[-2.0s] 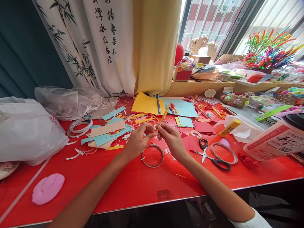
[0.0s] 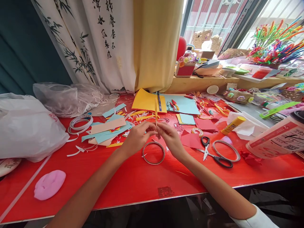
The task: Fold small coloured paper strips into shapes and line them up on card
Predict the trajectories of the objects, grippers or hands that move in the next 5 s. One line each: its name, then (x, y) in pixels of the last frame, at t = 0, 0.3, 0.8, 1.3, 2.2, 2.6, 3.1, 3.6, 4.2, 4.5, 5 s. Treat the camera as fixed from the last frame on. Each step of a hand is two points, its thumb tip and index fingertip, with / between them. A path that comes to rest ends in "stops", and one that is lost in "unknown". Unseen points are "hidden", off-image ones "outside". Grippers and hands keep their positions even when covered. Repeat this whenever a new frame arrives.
yellow pointed paper shape: (156, 113) (156, 113) (155, 112) (157, 111) (149, 114) (144, 112) stops
left hand: (155, 132)/(157, 132) (155, 132)/(156, 131) (153, 131)/(153, 128) (154, 134)/(156, 130) (154, 126)/(152, 129) (151, 121)/(147, 125) (152, 121)/(154, 122) (153, 124)/(157, 120) (154, 127)/(157, 117) (153, 124)/(158, 121) (151, 123)/(155, 126)
right hand: (158, 127)/(153, 129) (158, 128)/(151, 129) (158, 129)/(151, 133) (156, 130)/(149, 127) (156, 134)/(152, 137) (156, 132)/(153, 127) (159, 129)/(152, 126) (159, 129)/(151, 125) (158, 129)/(155, 123) (158, 128)/(156, 129) (157, 130)/(155, 132)

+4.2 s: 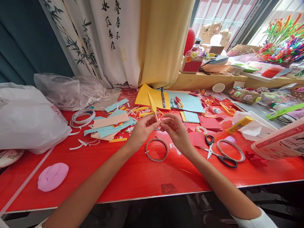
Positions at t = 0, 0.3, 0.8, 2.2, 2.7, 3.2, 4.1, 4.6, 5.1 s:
yellow pointed paper shape: (153, 106) (153, 106) (151, 107) (170, 110) (169, 111) (169, 111) (165, 113) (167, 112) (168, 113)
left hand: (160, 123)/(163, 113) (159, 120)/(164, 117) (157, 118)/(161, 122) (160, 126)/(162, 124) (161, 125)/(158, 121) (160, 129)/(167, 130) (163, 131)/(162, 132) (162, 127)/(165, 132) (163, 131)/(165, 134)
right hand: (163, 125)/(161, 119) (164, 125)/(161, 125) (162, 126)/(160, 128) (162, 127)/(170, 126) (164, 122)/(163, 124) (164, 124)/(162, 127) (161, 127)/(159, 130) (164, 123)/(163, 129) (163, 124)/(164, 129)

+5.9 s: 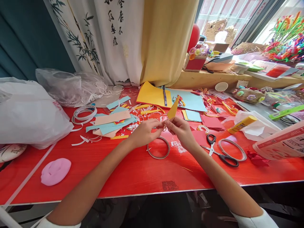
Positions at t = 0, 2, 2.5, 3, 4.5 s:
yellow pointed paper shape: (173, 110) (185, 101) stops
left hand: (163, 130)/(167, 131) (144, 115)/(146, 117) (144, 116)/(146, 117) (145, 116)/(147, 117) (156, 114)/(156, 114)
right hand: (167, 121)/(168, 127) (188, 98)/(190, 103) unknown

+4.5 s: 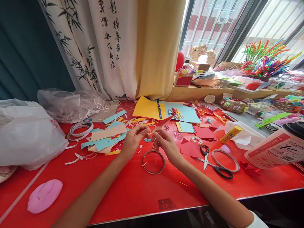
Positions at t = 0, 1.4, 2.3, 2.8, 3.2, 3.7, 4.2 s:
red pointed paper shape: (162, 123) (155, 119) (153, 118) (152, 131) (152, 132) (151, 136) (161, 138)
left hand: (149, 130)/(150, 129) (151, 131)/(154, 131) (153, 136)/(158, 128) (150, 131)/(155, 128) (150, 130)/(152, 132) (151, 134)/(151, 137) (154, 146)/(157, 142)
right hand: (155, 132)/(152, 135) (156, 133)/(151, 132) (156, 134)/(154, 133) (155, 135)/(153, 137) (155, 134)/(155, 136) (152, 137)/(152, 140) (166, 124)/(166, 128)

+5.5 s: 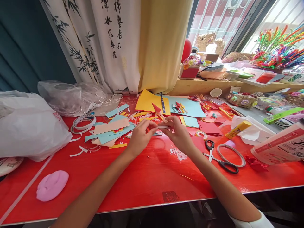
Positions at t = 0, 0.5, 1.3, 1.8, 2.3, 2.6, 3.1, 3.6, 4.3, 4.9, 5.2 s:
red pointed paper shape: (157, 110) (155, 111) (151, 110) (150, 115) (159, 112) (167, 109) (162, 113) (162, 119) (161, 124) stops
thin roll of tape: (161, 128) (159, 132) (159, 133) (159, 136) (166, 132) (171, 127) (168, 133) (171, 144) (178, 147) stops
left hand: (158, 128)/(158, 128) (155, 126)/(158, 125) (153, 128)/(157, 130) (154, 134)/(159, 130) (158, 140)/(162, 142) (150, 129)/(159, 128) (145, 125)/(155, 123) (154, 124)/(160, 121) (159, 128)/(165, 123) (159, 128)/(161, 125) (159, 127)/(161, 125)
right hand: (162, 127)/(166, 124) (160, 128)/(163, 125) (159, 129)/(163, 126) (160, 131)/(163, 126) (167, 125)/(170, 121) (171, 121)/(175, 118) (167, 126)/(169, 122) (167, 126)/(164, 127) (165, 130)/(161, 128) stops

